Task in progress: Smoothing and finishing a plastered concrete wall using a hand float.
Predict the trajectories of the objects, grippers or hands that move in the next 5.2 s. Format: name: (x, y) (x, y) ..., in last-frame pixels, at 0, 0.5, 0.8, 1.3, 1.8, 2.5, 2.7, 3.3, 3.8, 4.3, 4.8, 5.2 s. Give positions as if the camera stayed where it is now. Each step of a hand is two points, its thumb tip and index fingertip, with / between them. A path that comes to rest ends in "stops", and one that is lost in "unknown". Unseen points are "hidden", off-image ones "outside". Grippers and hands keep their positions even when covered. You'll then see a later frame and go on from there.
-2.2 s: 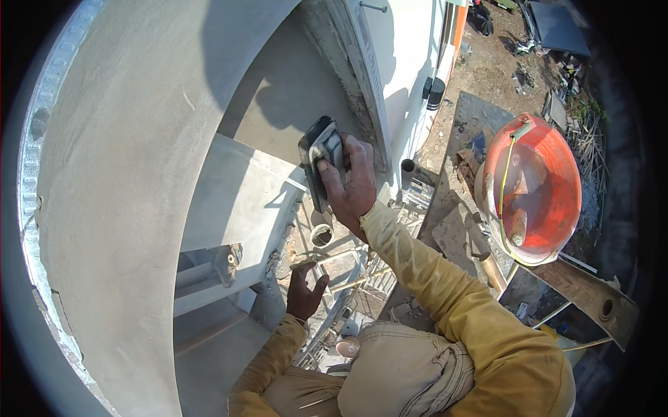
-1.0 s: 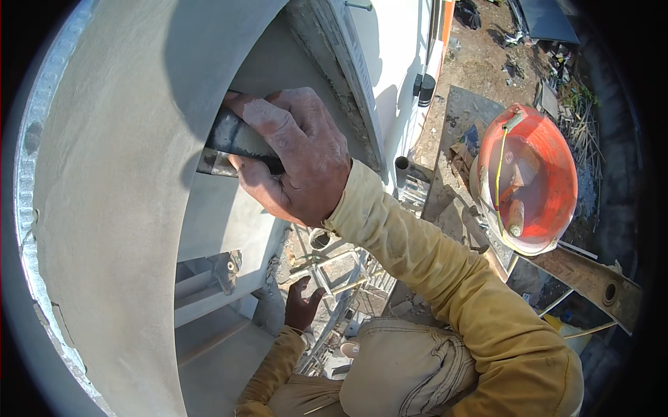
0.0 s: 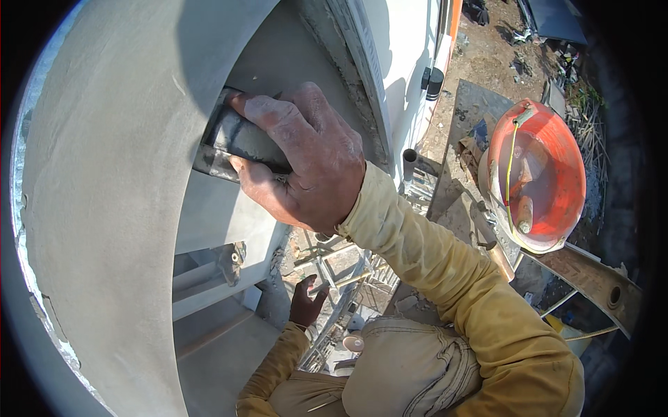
black rectangular hand float: (238, 139) (284, 138) (306, 153) (298, 155) (312, 155) (286, 118) (333, 151) (337, 149) (515, 235) (586, 198) (540, 200) (492, 157)
left hand: (328, 291)/(315, 277) (325, 292)/(311, 278) (328, 294)/(314, 281) (325, 296)/(312, 282) (325, 297)/(312, 283) (325, 298)/(312, 284) (322, 296)/(310, 284) (318, 304)/(305, 291) (317, 294)/(308, 283) (317, 288)/(311, 281) (316, 296)/(308, 288) (300, 315)/(288, 306)
right hand: (274, 160)/(275, 112) (294, 166)/(303, 122) (314, 167)/(329, 130) (310, 173)/(320, 132) (313, 167)/(320, 132) (297, 142)/(308, 101) (323, 159)/(334, 123) (340, 139)/(357, 116) (524, 175)/(501, 159) (544, 171)/(531, 166) (520, 163)/(524, 158) (517, 174)/(524, 115)

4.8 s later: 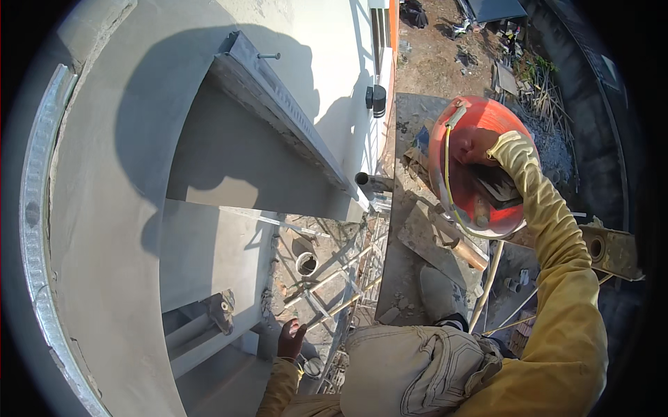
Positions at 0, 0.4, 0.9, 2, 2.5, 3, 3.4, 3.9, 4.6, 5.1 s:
black rectangular hand float: (495, 186) (406, 173) (197, 123) (226, 154) (275, 179) (303, 201) (265, 161) (212, 164) (271, 214) (303, 210)
left hand: (304, 327)/(296, 322) (294, 348)/(281, 342) (296, 366)/(284, 361) (293, 360)/(287, 358) (295, 358)/(288, 353) (296, 357)/(290, 355) (295, 359)/(290, 356) (296, 359)/(291, 358) (299, 357)/(294, 355) (298, 355)/(294, 352)
right hand: (466, 157)/(470, 151) (431, 181)/(434, 122) (221, 151)/(222, 111) (250, 179)/(257, 143) (279, 187)/(286, 160) (305, 195)/(312, 180) (268, 186)/(274, 157) (226, 191)/(241, 146) (287, 186)/(300, 179) (314, 188)/(312, 188)

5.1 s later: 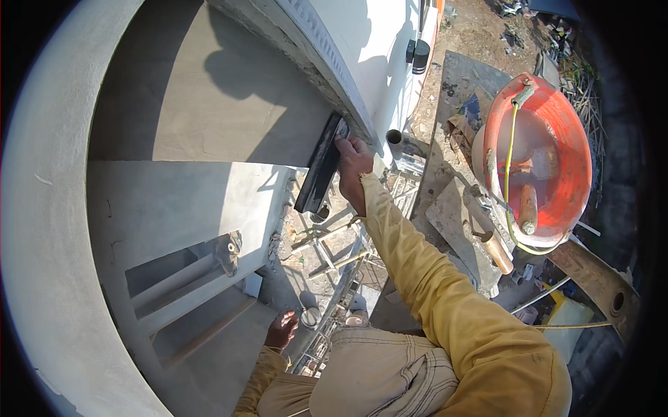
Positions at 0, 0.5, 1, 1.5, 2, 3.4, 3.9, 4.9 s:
black rectangular hand float: (323, 164) (179, 197) (332, 139) (337, 170) (282, 154) (305, 163) (329, 178) (546, 174)
left hand: (296, 318)/(292, 313) (298, 319)/(295, 315) (295, 323)/(290, 318) (296, 319)/(292, 314) (301, 319)/(299, 316) (300, 320)/(296, 315) (299, 320)/(294, 315) (303, 297)/(299, 292)
right hand: (338, 140)/(336, 139) (198, 160)/(197, 125) (334, 148)/(342, 126) (343, 146)/(345, 137) (290, 125)/(293, 104) (306, 147)/(323, 130) (339, 154)/(351, 148) (542, 140)/(541, 137)

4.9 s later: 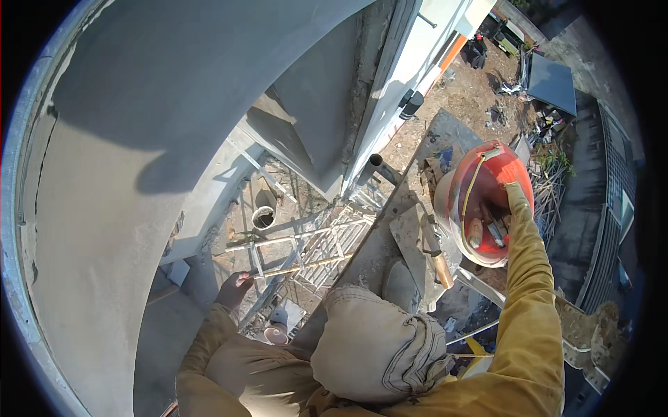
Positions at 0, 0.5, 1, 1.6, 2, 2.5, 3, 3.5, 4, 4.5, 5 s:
black rectangular hand float: (493, 221) (517, 181) (312, 130) (279, 127) (314, 191) (297, 191) (293, 163) (293, 162) (271, 140) (291, 161) (260, 129)
left hand: (252, 281)/(248, 277) (253, 281)/(248, 277) (244, 303)/(240, 301) (242, 306)/(237, 305) (268, 288)/(259, 276) (314, 197)/(302, 196) (304, 174)/(291, 163) (303, 173)/(293, 167) (286, 164)/(270, 140) (302, 175)/(289, 164) (272, 155)/(257, 132)
right hand: (495, 194)/(495, 192) (537, 165)/(534, 154) (319, 137)/(336, 125) (284, 150)/(306, 128) (329, 184)/(324, 185) (319, 191)/(306, 191) (343, 230)/(336, 232) (347, 222)/(339, 223) (354, 230)/(346, 230) stops

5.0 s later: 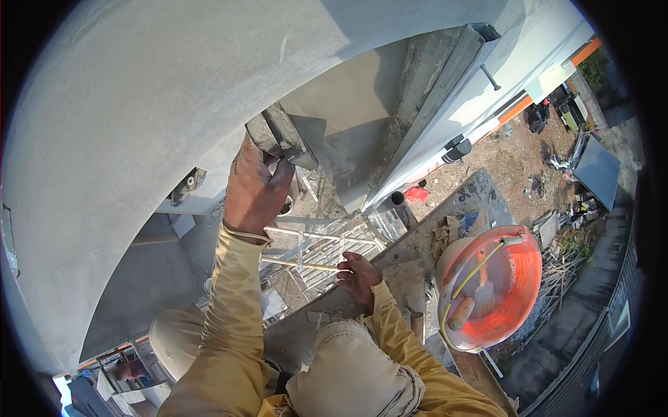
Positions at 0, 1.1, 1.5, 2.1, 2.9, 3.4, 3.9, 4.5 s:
black rectangular hand float: (282, 136) (293, 148) (294, 162) (286, 164) (249, 128) (232, 123) (240, 119) (232, 142)
left hand: (286, 166)/(278, 137) (269, 157)/(270, 137) (268, 133)/(275, 129) (259, 142)/(264, 135) (235, 129)/(199, 90) (229, 117)/(207, 86) (233, 111)/(195, 78) (200, 128)/(200, 104)

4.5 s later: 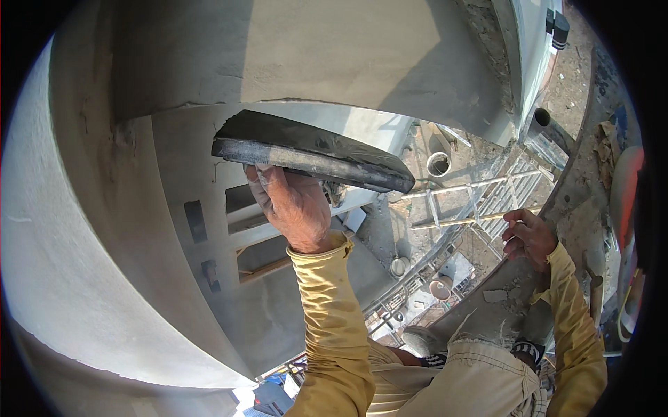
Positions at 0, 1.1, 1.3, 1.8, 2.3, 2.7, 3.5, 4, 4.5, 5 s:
black rectangular hand float: (311, 153) (453, 222) (509, 214) hidden hidden (376, 105) (479, 147) (440, 107) (286, 102) (475, 159)
left hand: (261, 164)/(254, 139) (411, 267)/(419, 233) (428, 279)/(446, 237) (407, 319)/(404, 271) (380, 312)/(377, 287) (369, 336)/(365, 310) (364, 342)/(359, 317) (367, 333)/(362, 310) (368, 333)/(362, 309) (365, 327)/(360, 305)
right hand: (512, 223)/(507, 220) (449, 260)/(445, 214) (503, 253)/(505, 187) unknown

